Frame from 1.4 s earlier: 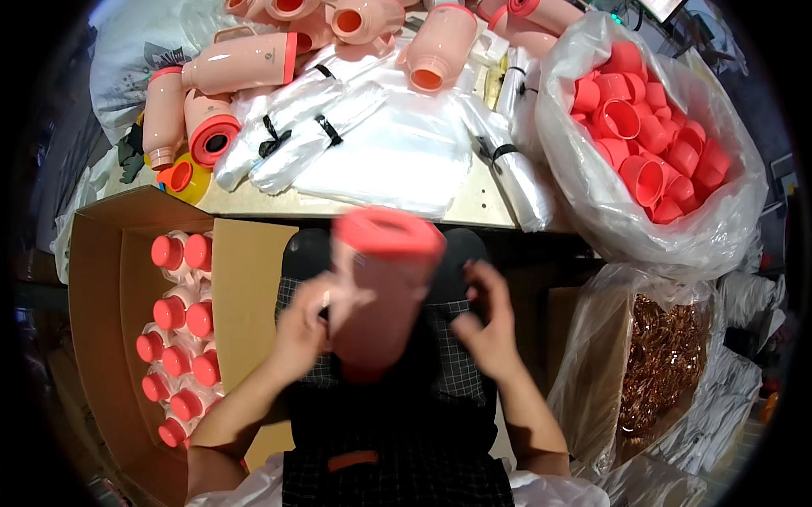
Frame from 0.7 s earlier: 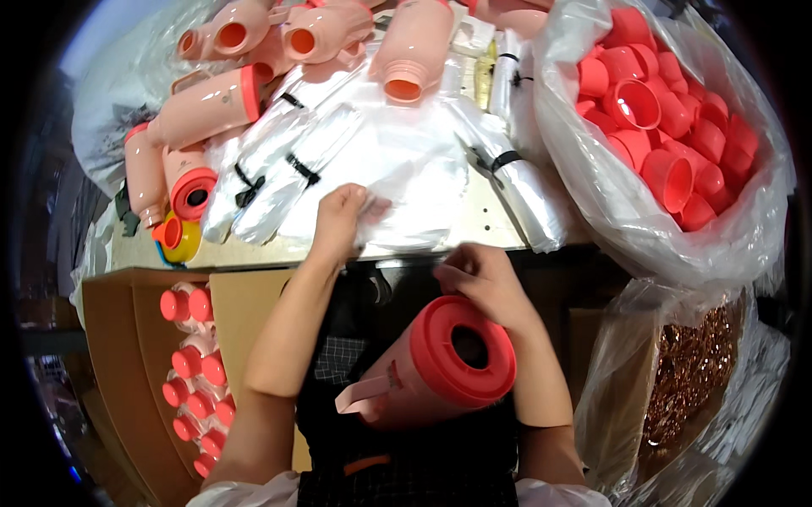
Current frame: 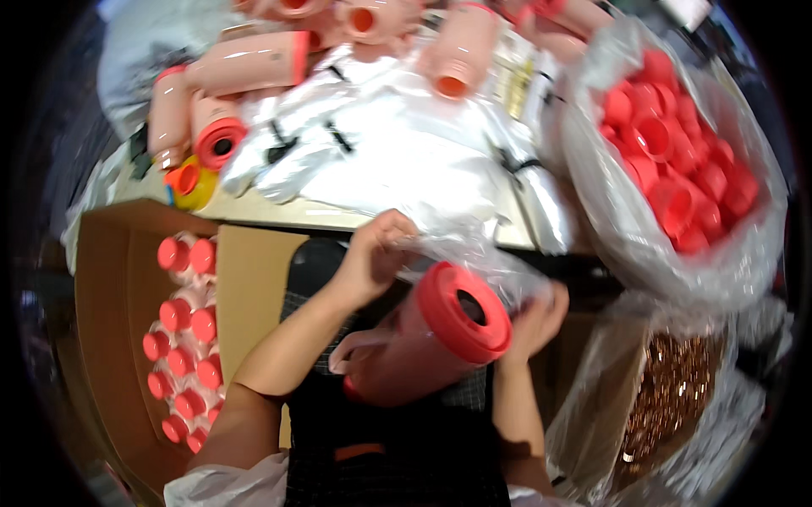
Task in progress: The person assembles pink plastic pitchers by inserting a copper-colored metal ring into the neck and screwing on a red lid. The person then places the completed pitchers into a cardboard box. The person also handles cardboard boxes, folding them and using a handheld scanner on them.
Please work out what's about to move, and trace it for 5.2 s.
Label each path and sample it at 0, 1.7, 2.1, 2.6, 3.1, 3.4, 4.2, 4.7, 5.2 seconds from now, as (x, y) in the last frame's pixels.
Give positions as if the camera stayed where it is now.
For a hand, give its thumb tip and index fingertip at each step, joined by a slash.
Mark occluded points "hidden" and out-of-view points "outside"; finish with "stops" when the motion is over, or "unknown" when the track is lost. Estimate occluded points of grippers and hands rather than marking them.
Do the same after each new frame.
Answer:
pink pitcher with red base: (425, 337) (209, 367) hidden hidden hidden hidden hidden hidden hidden
pink pitcher with red base: (249, 63) (249, 63) (257, 107) (392, 343) (385, 339) (409, 360) (386, 372) stops
copper ring: hidden hidden hidden hidden (653, 382) (461, 285) (394, 330) (392, 325) (393, 341)
left hand: (414, 252)/(414, 240) (183, 334)/(182, 334) (231, 264)/(239, 237) (402, 366)/(414, 315) (410, 346)/(411, 296) (394, 357)/(403, 306) (378, 318)/(394, 278) (371, 322)/(370, 283) (372, 339)/(373, 299)
right hand: (540, 288)/(535, 294) (310, 79)/(333, 66) (304, 146)/(327, 138) (660, 380)/(663, 378) (652, 380)/(655, 376) (492, 330)/(498, 320) (433, 300)/(423, 292) (415, 330)/(420, 302) (415, 341)/(426, 313)

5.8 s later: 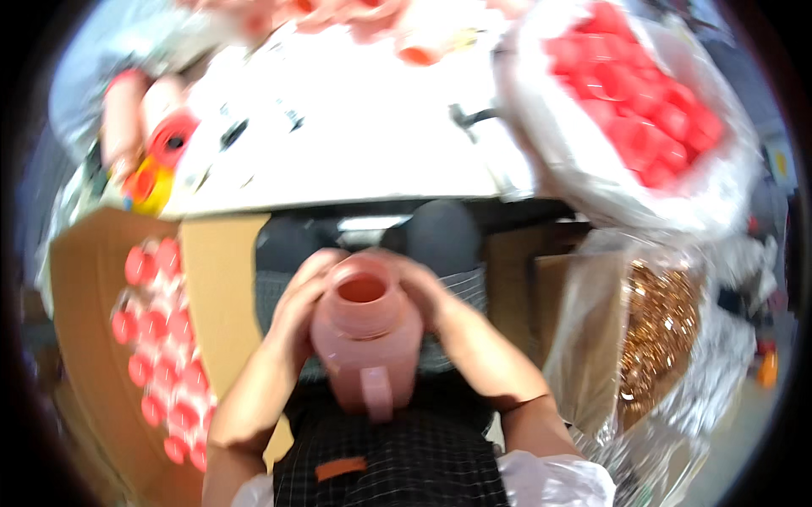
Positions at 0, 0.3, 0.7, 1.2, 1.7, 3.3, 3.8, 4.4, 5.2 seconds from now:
pink pitcher with red base: (367, 336) (377, 363) (393, 321) (322, 205) (368, 290) (384, 301) (146, 305) hidden hidden
copper ring: (365, 311) (377, 363) (373, 307) (370, 241) hidden hidden hidden hidden hidden
red cup-shaped lid: (631, 139) (631, 139) (641, 146) (547, 225) (334, 366) (328, 362) (229, 353) hidden hidden
clear plastic bag: hidden hidden hidden (356, 130) (356, 130) (400, 235) (123, 315) hidden hidden
cardboard box with red print: (159, 342) (159, 342) (159, 342) (159, 342) (159, 342) (159, 342) (159, 342) (159, 370) (137, 451)
left hand: (327, 277)/(348, 269) (326, 324)/(356, 335) (346, 270)/(366, 267) (297, 266)/(287, 216) (303, 312)/(309, 267) (385, 256)/(371, 224) (183, 366)/(174, 358) (294, 357)/(288, 342) (181, 358)/(176, 346)
right hand: (371, 265)/(352, 262) (430, 307)/(410, 293) (605, 144)/(629, 131) (570, 243)/(570, 200) (455, 280)/(465, 224) (471, 292)/(478, 273) (237, 353)/(215, 312) (422, 286)/(423, 266) (334, 195)/(331, 196)

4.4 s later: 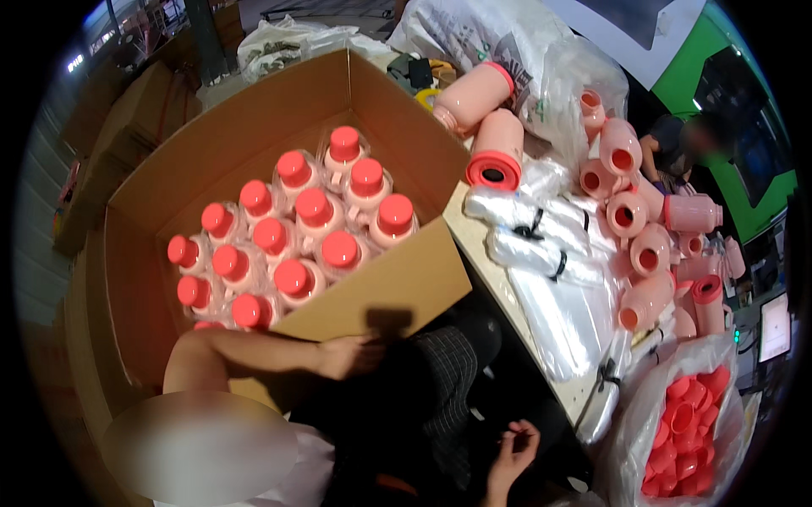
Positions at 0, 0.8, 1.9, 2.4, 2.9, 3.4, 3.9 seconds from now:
cardboard box with red print: (289, 228) (256, 221) (248, 272) (254, 263) (256, 271) (269, 257) (268, 266)
left hand: (360, 359)/(371, 348) (345, 270)/(353, 260) (124, 281)/(107, 278) (223, 298)/(204, 281) (319, 342)/(301, 335) (315, 270)/(307, 262) (339, 262)/(332, 255)
right hand: (508, 430)/(519, 422) (551, 345)/(546, 343) (244, 255)/(244, 213) (236, 313)/(205, 286) (290, 321)/(297, 312) (357, 281)/(373, 266) (375, 313)/(376, 296)

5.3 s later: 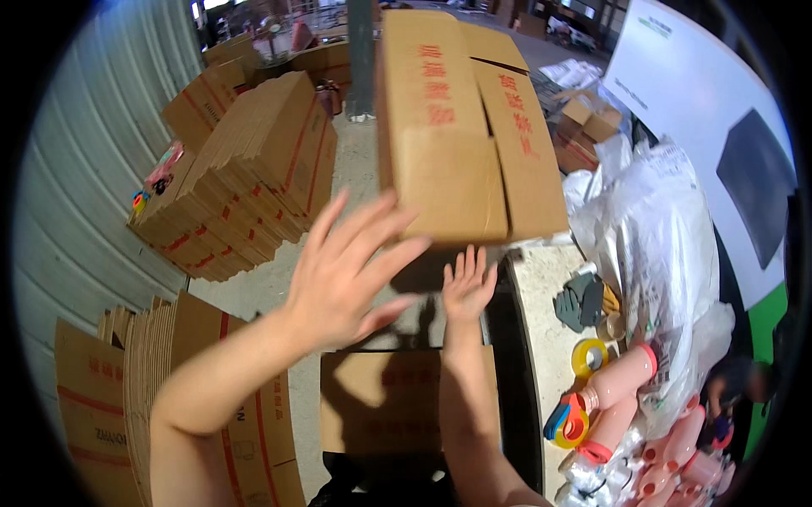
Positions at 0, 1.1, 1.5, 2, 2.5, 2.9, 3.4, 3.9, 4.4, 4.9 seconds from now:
cardboard box with red print: (463, 127) (428, 130) stops
cardboard box with red print: (235, 393) (220, 420) (162, 434) (396, 485) (411, 467) (439, 461) (433, 453) (423, 455) (379, 437) (351, 435)
orange and blue tape dispenser: (567, 420) (567, 420) (567, 420) (567, 420) (567, 420) (567, 420) (571, 419) (567, 439) (430, 472) (443, 471)
left hand: (395, 297)/(401, 233) (225, 506)/outside (98, 404)/(88, 379) (294, 494)/(290, 481) (296, 412)/(266, 351) outside/(340, 502) (367, 476)/(377, 441) (361, 477)/(370, 441) (358, 452)/(357, 433) (377, 443)/(387, 452)
right hand: (496, 273)/(472, 260) (242, 449)/(249, 424) (300, 400)/(301, 363) (553, 488)/(618, 458) (479, 474)/(505, 452) (454, 440)/(483, 413) (584, 428)/(579, 431) (580, 450)/(585, 445) (438, 482)/(442, 465) (440, 485)/(449, 467)

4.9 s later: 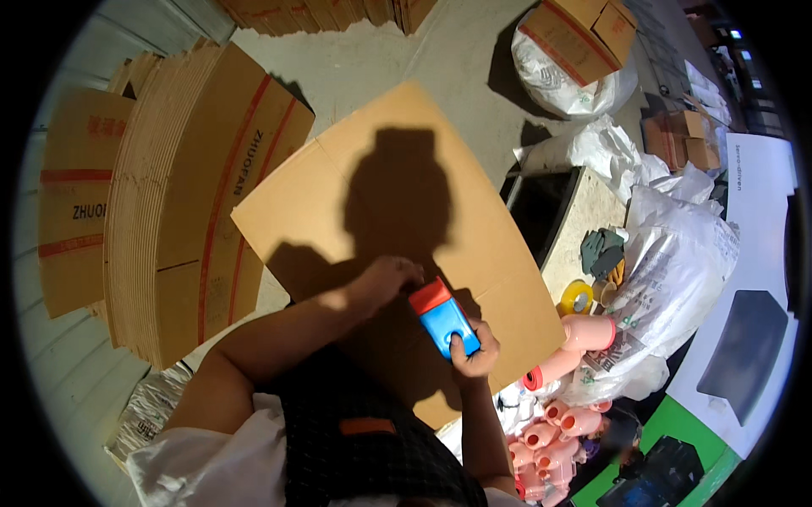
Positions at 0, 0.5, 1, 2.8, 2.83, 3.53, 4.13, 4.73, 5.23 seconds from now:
cardboard box with red print: (400, 247) (400, 247) (400, 247) (390, 256) (395, 263) (442, 232) (500, 268) (509, 291) (509, 291)
orange and blue tape dispenser: (444, 318) (451, 331) (423, 296) (533, 337) stops
pink pitcher with red base: (586, 333) (586, 333) (586, 333) (586, 333) (586, 333) (586, 333) (592, 334) (489, 488) (490, 483)
left hand: (416, 265)/(420, 279) (441, 314)/(427, 288) (355, 191)/(340, 189) (269, 108)/(264, 110) (263, 112)/(268, 119) (267, 187)/(251, 171) (513, 270)/(525, 244) (558, 402)/(579, 381) (569, 412)/(567, 402)
right hand: (450, 335)/(465, 321) (457, 349)/(468, 331) (427, 319)/(453, 285) (495, 359)/(501, 355) (493, 357)/(502, 354) (519, 346)/(518, 346) (564, 347)/(558, 331) (479, 485)/(469, 492) (554, 447)/(548, 458)

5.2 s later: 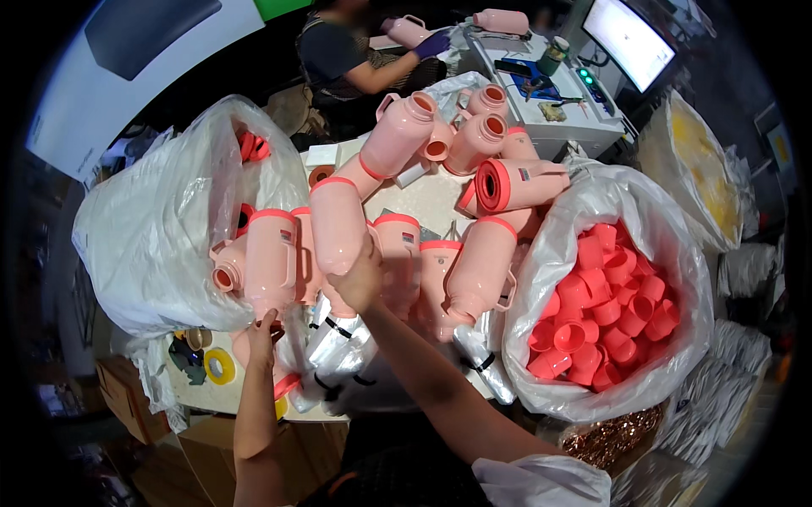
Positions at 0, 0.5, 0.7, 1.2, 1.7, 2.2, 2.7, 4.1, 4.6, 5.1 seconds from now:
pink pitcher with red base: (272, 262) (465, 260) (410, 281) stops
pink pitcher with red base: (337, 226) (591, 269) (571, 280) stops
pink pitcher with red base: (232, 266) (232, 266) (232, 266) (236, 254) (225, 224) (233, 238) (383, 222) (342, 203) (383, 205) (415, 261)
pink pitcher with red base: (306, 253) (306, 253) (306, 253) (306, 253) (306, 253) (306, 253) (306, 253) (306, 253) (306, 251) (299, 314)
large white sack of red bases: (184, 222) (184, 222) (184, 222) (198, 235) (205, 246) (209, 260) (199, 264) (198, 226) (197, 234) (197, 234)
left hand: (274, 313)/(274, 315) (433, 321)/(418, 304) (326, 290)/(305, 272) (239, 216)/(211, 197) (148, 235)/(154, 229) (139, 294)/(147, 281) (171, 272)/(174, 267) (221, 328)/(197, 311) (317, 287)/(282, 277) (313, 362)/(288, 361)
right hand: (332, 273)/(370, 235) (566, 315)/(607, 300) (497, 296)/(517, 271) (248, 282)/(232, 256) (281, 289)/(287, 249) (223, 256)/(224, 214) (396, 229)/(412, 208) (175, 289)/(172, 262) (434, 213)/(448, 218) (487, 295)/(485, 281)

